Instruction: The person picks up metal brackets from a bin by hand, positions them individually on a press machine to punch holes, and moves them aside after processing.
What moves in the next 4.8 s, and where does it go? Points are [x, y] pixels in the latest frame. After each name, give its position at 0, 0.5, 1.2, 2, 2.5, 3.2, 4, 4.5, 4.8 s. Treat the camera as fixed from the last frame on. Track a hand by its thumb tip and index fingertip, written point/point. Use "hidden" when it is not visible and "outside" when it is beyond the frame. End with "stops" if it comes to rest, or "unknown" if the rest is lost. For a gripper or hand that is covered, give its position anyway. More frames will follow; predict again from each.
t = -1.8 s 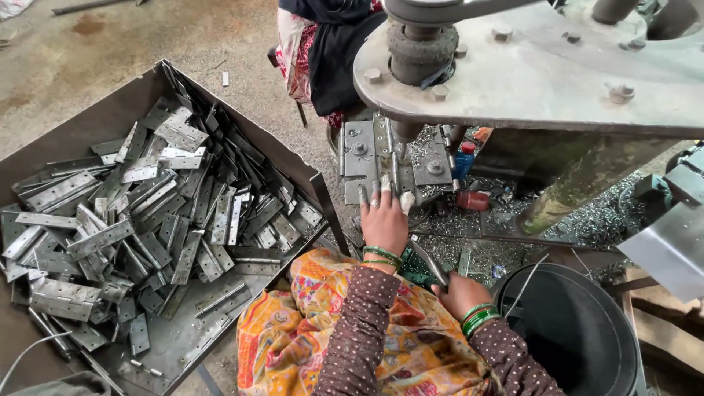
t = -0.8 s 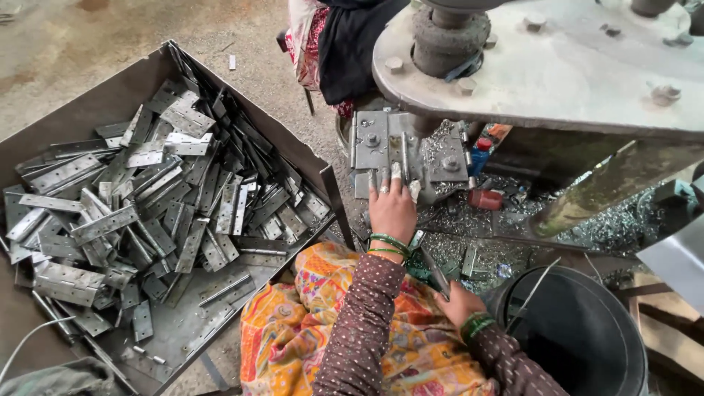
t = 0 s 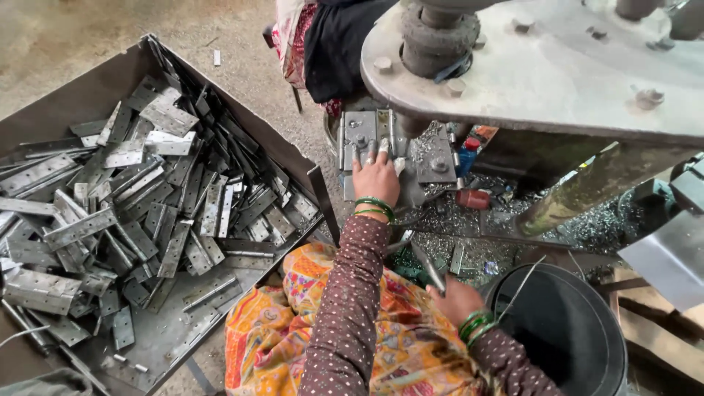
steel hinge bracket: [391, 134] [392, 152] [401, 173] [394, 173] [396, 172] [392, 159] [393, 139] [394, 135] [394, 133]
left hand: [389, 168]/[389, 169] [395, 193]/[393, 193] [415, 187]/[410, 187] [400, 201]/[391, 188] [399, 197]/[393, 186] [398, 193]/[392, 188] [398, 190]/[394, 188] [398, 181]/[397, 180] [348, 219]/[340, 201]
right hand: [429, 290]/[442, 290] [429, 290]/[447, 286] [428, 290]/[443, 282] [424, 289]/[436, 286] [427, 296]/[440, 294] [422, 293]/[435, 287] [425, 290]/[438, 285] [426, 291]/[440, 289] [439, 291]/[458, 293]

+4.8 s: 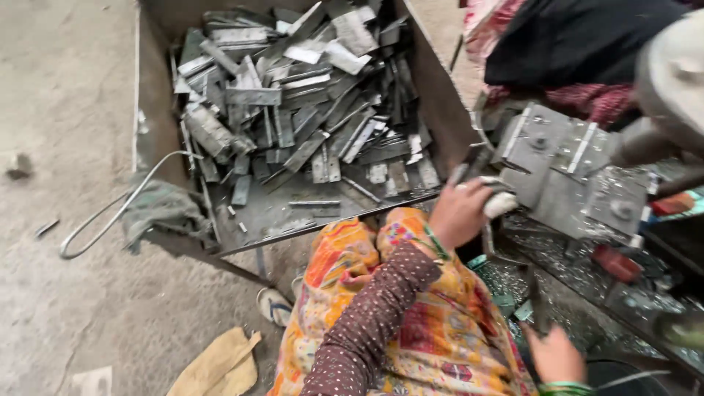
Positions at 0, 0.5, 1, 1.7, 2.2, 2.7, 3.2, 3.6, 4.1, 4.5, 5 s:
steel hinge bracket: [306, 151] [312, 147] [282, 173] [556, 217] [576, 204] [580, 193] [578, 189] [578, 178] [586, 163] [585, 154] [591, 153]
metal press lever handle: [537, 301] [566, 307] [557, 304] [534, 302] [537, 303] [535, 301] [524, 299] [518, 304] [515, 304] [531, 298] [529, 301]
left hand: [493, 209]/[496, 188] [306, 166]/[297, 157] [306, 170]/[291, 169] [530, 218]/[523, 205] [565, 246]/[558, 228] [562, 235]/[554, 223] [557, 236]/[549, 222] [558, 220]/[550, 212] [562, 209]/[556, 200] [559, 195]/[552, 193] [560, 191]/[555, 190]
right hand: [523, 327]/[542, 341] [551, 344]/[565, 349] [545, 339]/[556, 347] [521, 324]/[542, 336] [527, 324]/[543, 329] [524, 323]/[540, 330] [515, 325]/[527, 332] [509, 321]/[524, 330] [505, 321]/[518, 328] [520, 320]/[537, 331] [519, 327]/[529, 333]

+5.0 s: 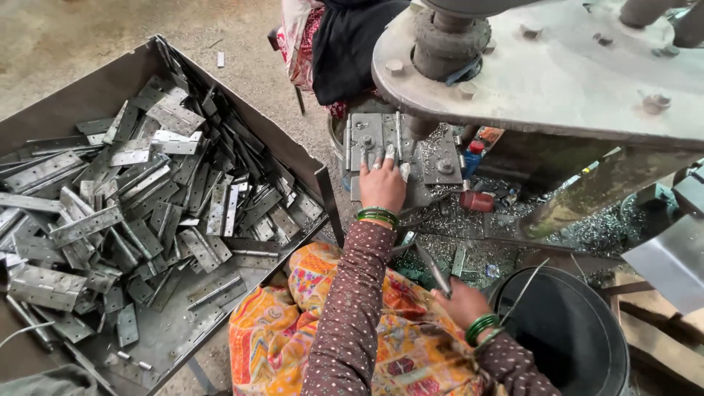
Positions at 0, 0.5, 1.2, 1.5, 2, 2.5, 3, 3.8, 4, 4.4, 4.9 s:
steel hinge bracket: [398, 137] [416, 203] [384, 181] [397, 172] [402, 167] [404, 167] [399, 154] [403, 145] [402, 144] [399, 137] [388, 136]
left hand: [396, 175]/[394, 175] [408, 220]/[406, 208] [377, 206]/[362, 189] [404, 208]/[396, 189] [412, 205]/[401, 194] [407, 204]/[401, 193] [404, 192]/[401, 190] [405, 189]/[403, 187] [403, 189]/[400, 186] [398, 174]/[397, 175] [390, 173]/[391, 174]

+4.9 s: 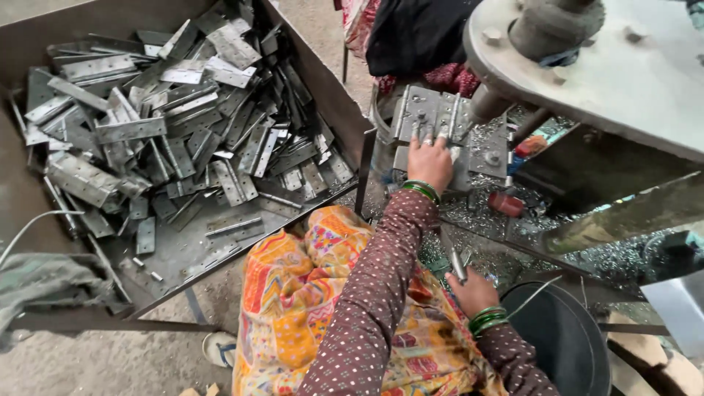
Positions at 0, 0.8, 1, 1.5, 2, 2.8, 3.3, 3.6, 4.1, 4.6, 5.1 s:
steel hinge bracket: [233, 181] [233, 181] [236, 176] [240, 178] [435, 184] [460, 152] [456, 139] [462, 140] [464, 122] [463, 119] [465, 127]
metal press lever handle: [453, 255] [466, 256] [470, 255] [462, 253] [452, 252] [446, 261] [453, 254] [447, 265] [447, 262] [451, 263] [458, 255]
left hand: [445, 156]/[444, 158] [265, 191]/[244, 179] [245, 197]/[225, 193] [248, 186]/[227, 188] [422, 200]/[414, 182] [456, 191]/[448, 178] [450, 177]/[446, 164] [453, 184]/[449, 170] [454, 171]/[451, 165] [452, 156]/[450, 156] [454, 173]/[450, 172]
right hand: [448, 274]/[464, 278] [459, 279]/[472, 289] [463, 281]/[474, 289] [455, 274]/[470, 287] [448, 275]/[464, 283] [442, 281]/[452, 284] [449, 278]/[467, 277] [442, 280]/[453, 281] [442, 275]/[455, 280] [448, 282]/[461, 287] [454, 274]/[469, 282]

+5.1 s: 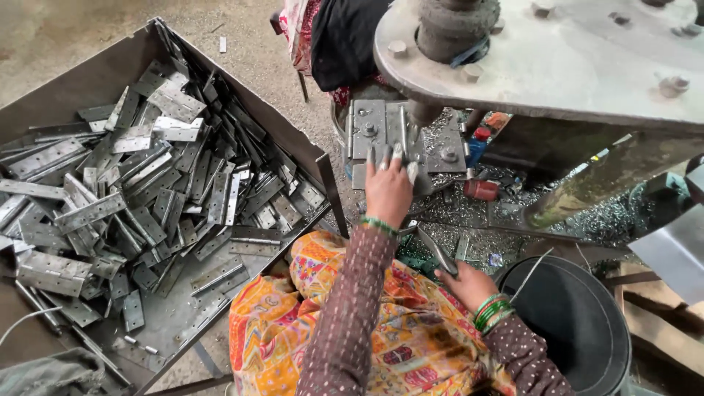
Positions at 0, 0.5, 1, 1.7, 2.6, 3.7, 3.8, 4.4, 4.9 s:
steel hinge bracket: [404, 132] [428, 199] [386, 162] [405, 156] [403, 130] [398, 121] stops
metal press lever handle: [437, 252] [437, 253] [435, 254] [429, 263] [436, 250] [430, 259] [439, 254] [480, 242] [441, 251]
left hand: [407, 177]/[404, 177] [416, 212]/[418, 201] [388, 187]/[376, 165] [409, 194]/[401, 185] [408, 173]/[403, 169] [392, 190]/[384, 188] [348, 201]/[343, 181] [229, 216]/[217, 202] [238, 219]/[231, 208]
right hand: [436, 273]/[454, 276] [436, 273]/[452, 274] [434, 276]/[451, 280] [426, 278]/[441, 278] [435, 269]/[453, 269] [426, 283]/[438, 287] [436, 278]/[450, 282] [485, 272]/[493, 271] [440, 274]/[456, 281]

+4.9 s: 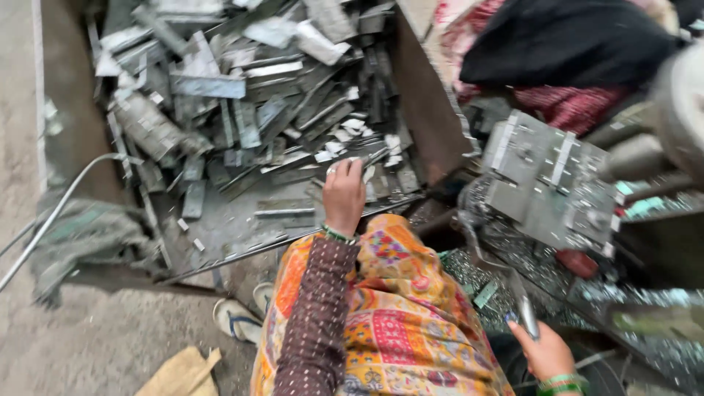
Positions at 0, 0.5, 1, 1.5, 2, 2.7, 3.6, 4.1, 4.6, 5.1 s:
steel hinge bracket: [354, 161] [560, 220] [569, 205] [567, 210] [563, 190] [585, 167] [572, 224] [589, 219] [548, 196] [567, 201]
metal press lever handle: [523, 303] [512, 304] [514, 298] [506, 305] [492, 305] [501, 299] [521, 305] [520, 303] stops
left hand: [360, 177]/[362, 163] [543, 268]/[559, 252] [547, 245]/[546, 225] [548, 257]/[543, 239] [543, 230]/[538, 219] [555, 215]/[551, 210] [548, 266]/[552, 247] [602, 239]/[607, 233] [529, 232]/[528, 211] [562, 239]/[550, 225]
right hand: [511, 324]/[521, 338] [504, 324]/[518, 331] [506, 320]/[519, 330] [499, 325]/[510, 330] [485, 319]/[494, 325] [494, 318]/[502, 324] [512, 323]/[521, 328] [511, 324]/[520, 333] [507, 322]/[520, 329] [511, 320]/[517, 326]

